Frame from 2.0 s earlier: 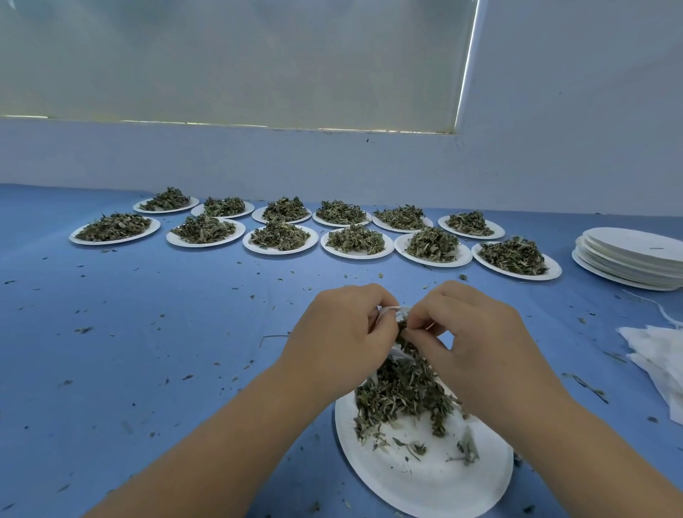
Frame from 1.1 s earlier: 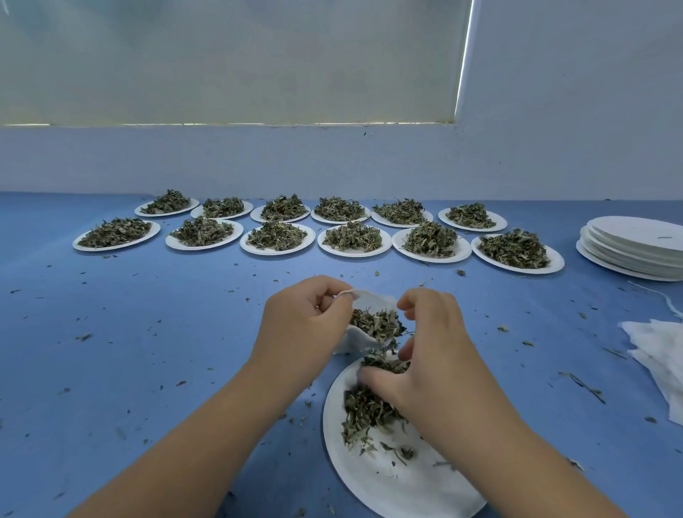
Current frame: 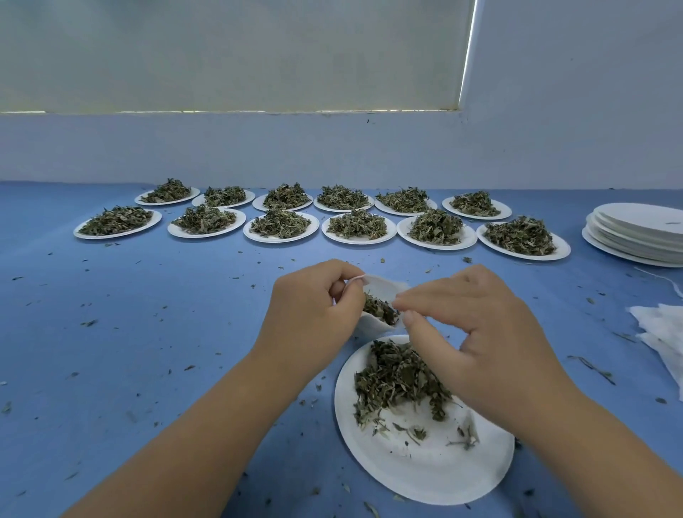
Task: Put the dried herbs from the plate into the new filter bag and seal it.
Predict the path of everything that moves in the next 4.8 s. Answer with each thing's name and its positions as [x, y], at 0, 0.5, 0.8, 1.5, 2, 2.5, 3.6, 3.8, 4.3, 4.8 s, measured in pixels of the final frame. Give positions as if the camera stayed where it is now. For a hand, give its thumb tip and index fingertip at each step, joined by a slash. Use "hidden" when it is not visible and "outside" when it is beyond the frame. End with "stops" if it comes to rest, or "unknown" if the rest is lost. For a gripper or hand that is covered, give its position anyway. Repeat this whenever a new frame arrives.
dried green herbs: [396, 381] [396, 381] [396, 381] [396, 381] [403, 382] [406, 388] [393, 388] [392, 388] [399, 384] [386, 370]
left hand: [354, 281]/[372, 288] [353, 280]/[367, 283] [345, 275]/[359, 277] [346, 279]/[358, 282] [349, 280]/[360, 283] [350, 281]/[359, 282] [349, 281]/[357, 284] [350, 283]/[359, 285] [355, 284]/[365, 288] [355, 283]/[365, 287]
right hand: [406, 315]/[386, 310] [418, 303]/[401, 306] [451, 363]/[414, 358] [466, 433]/[406, 389] [440, 420]/[405, 408] [414, 408]/[388, 375] [402, 425]/[381, 400] [402, 421]/[391, 413] [426, 382]/[421, 368] [380, 310]/[385, 306]

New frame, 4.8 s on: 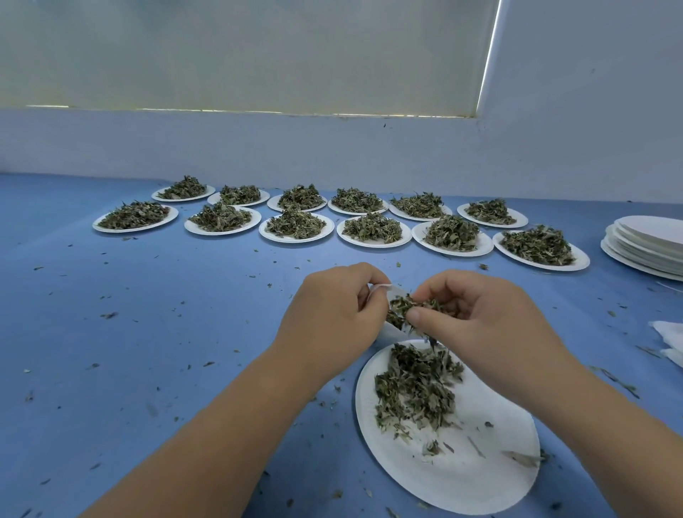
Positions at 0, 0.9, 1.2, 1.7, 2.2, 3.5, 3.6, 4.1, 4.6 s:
white filter bag: [394, 314] [401, 310] [402, 308] [407, 316] [413, 323] [412, 314] [407, 310] [400, 312] [401, 316]
dried green herbs: [414, 374] [418, 390] [418, 390] [418, 390] [418, 390] [418, 390] [418, 390] [418, 390] [417, 397]
left hand: [378, 286]/[388, 290] [391, 294]/[405, 299] [373, 281]/[389, 285] [386, 288]/[401, 290] [404, 293]/[414, 298] [399, 293]/[425, 298] [393, 286]/[411, 290] [384, 279]/[393, 278] [382, 282]/[392, 281]
right hand: [404, 314]/[410, 310] [410, 325]/[396, 327] [430, 314]/[427, 289] [416, 332]/[418, 311] [425, 331]/[426, 338] [381, 357]/[370, 336] [399, 346]/[382, 320] [412, 420]/[397, 335] [411, 407]/[390, 361]

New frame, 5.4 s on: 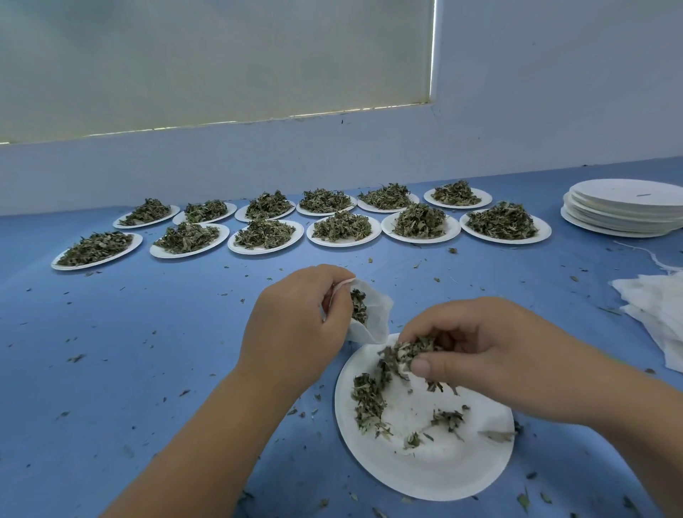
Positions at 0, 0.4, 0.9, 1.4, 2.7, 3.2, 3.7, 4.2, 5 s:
white filter bag: [367, 312] [392, 332] [400, 330] [391, 322] [391, 322] [386, 312] [369, 304] [358, 301] [360, 305]
dried green herbs: [411, 356] [416, 334] [416, 335] [421, 335] [375, 396] [375, 396] [375, 396] [371, 397] [375, 409]
left hand: [345, 281]/[354, 280] [377, 299]/[384, 297] [394, 310]/[405, 312] [388, 312]/[403, 316] [374, 300]/[392, 302] [360, 289]/[381, 290] [340, 276]/[358, 275] [332, 271]/[343, 268] [336, 277]/[347, 272]
right hand: [405, 363]/[393, 346] [400, 336]/[399, 336] [393, 344]/[406, 333] [391, 331]/[390, 341] [393, 317]/[377, 306] [436, 320]/[387, 311] [445, 306]/[398, 308] [347, 416]/[338, 373] [372, 399]/[353, 403]

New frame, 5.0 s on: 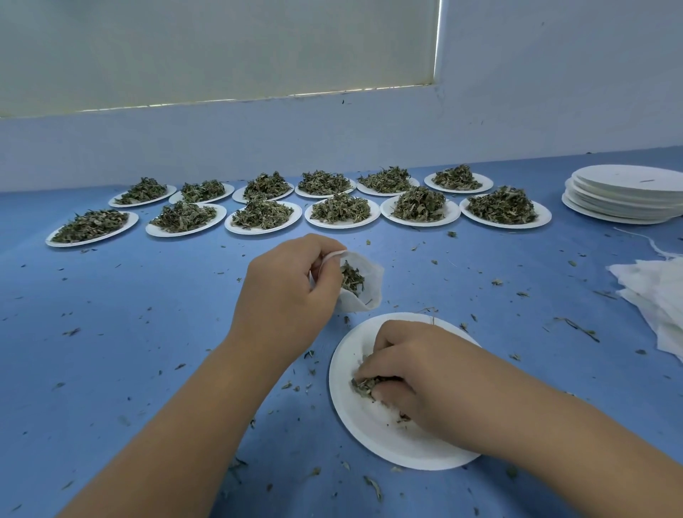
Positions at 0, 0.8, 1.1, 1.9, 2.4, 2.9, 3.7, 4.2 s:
white filter bag: [356, 282] [376, 293] [387, 296] [386, 294] [390, 293] [374, 289] [388, 272] [384, 282]
dried green herbs: [369, 385] [391, 298] [393, 297] [387, 296] [386, 297] [374, 288] [388, 270] [383, 282]
left hand: [332, 253]/[344, 249] [363, 268]/[374, 270] [376, 277]/[392, 282] [365, 270]/[388, 272] [363, 268]/[385, 272] [351, 259]/[369, 263] [365, 241]/[386, 243] [358, 251]/[371, 249]
right hand: [366, 374]/[347, 378] [392, 306]/[378, 293] [394, 301]/[388, 289] [419, 283]/[382, 284] [448, 287]/[389, 279] [452, 324]/[413, 321] [430, 416]/[412, 352] [439, 366]/[433, 378]

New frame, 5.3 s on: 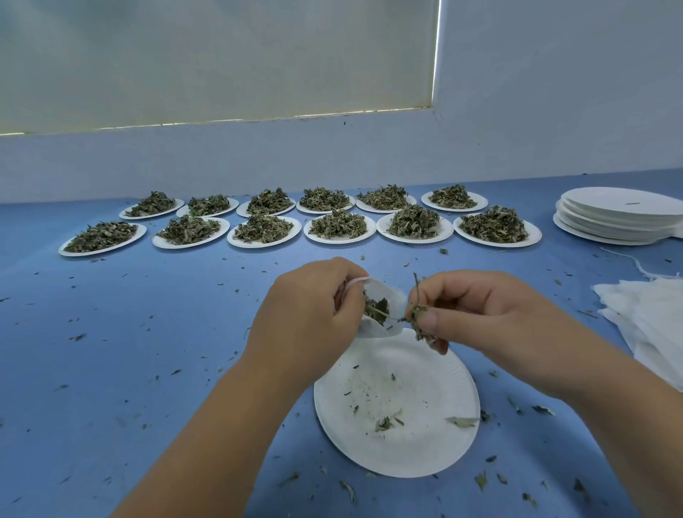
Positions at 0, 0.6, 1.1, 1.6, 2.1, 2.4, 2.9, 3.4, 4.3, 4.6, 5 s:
white filter bag: [378, 308] [393, 305] [404, 300] [415, 307] [386, 309] [367, 299] [360, 299] [355, 300] [387, 317] [391, 307] [419, 333]
dried green herbs: [377, 310] hidden hidden hidden [383, 300] [367, 290] [363, 292] [360, 292] [387, 312] [390, 307] [393, 307]
left hand: [354, 277]/[367, 278] [381, 294]/[401, 291] [391, 286]/[414, 291] [408, 284]/[429, 292] [360, 267]/[377, 273] [339, 254]/[357, 261] [336, 254]/[351, 259] [336, 258]/[351, 264] [371, 281]/[387, 280] [371, 278]/[388, 280] [408, 307]/[433, 309]
right hand: [417, 322]/[406, 325] [395, 316]/[384, 319] [386, 309]/[397, 313] [389, 313]/[396, 316] [399, 296]/[405, 335] [451, 418]/[456, 416] [430, 407]/[428, 413] [376, 419]/[351, 415] [394, 303]/[391, 302] [402, 296]/[398, 271] [390, 320]/[383, 324]

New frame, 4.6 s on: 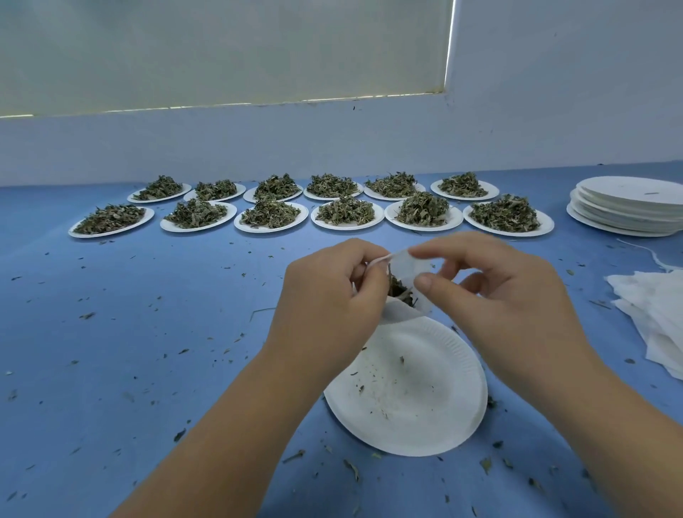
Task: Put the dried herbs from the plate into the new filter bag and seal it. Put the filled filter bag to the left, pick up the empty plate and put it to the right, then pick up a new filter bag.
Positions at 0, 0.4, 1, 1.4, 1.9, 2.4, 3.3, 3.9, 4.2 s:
white filter bag: [401, 286] [429, 314] [435, 316] [416, 292] [393, 276] [133, 241] outside outside outside
dried green herbs: [399, 289] [402, 290] [405, 290] [408, 291] [385, 276] hidden hidden hidden hidden
left hand: [380, 260]/[397, 262] [418, 289]/[443, 292] [418, 288]/[446, 287] [399, 264]/[415, 254] [394, 305]/[387, 272] [219, 275]/[225, 267] outside outside outside
right hand: [412, 278]/[409, 251] [398, 303]/[391, 307] [402, 299]/[398, 304] [415, 276]/[411, 269] [428, 255]/[405, 257] [212, 291]/[177, 267] outside outside outside

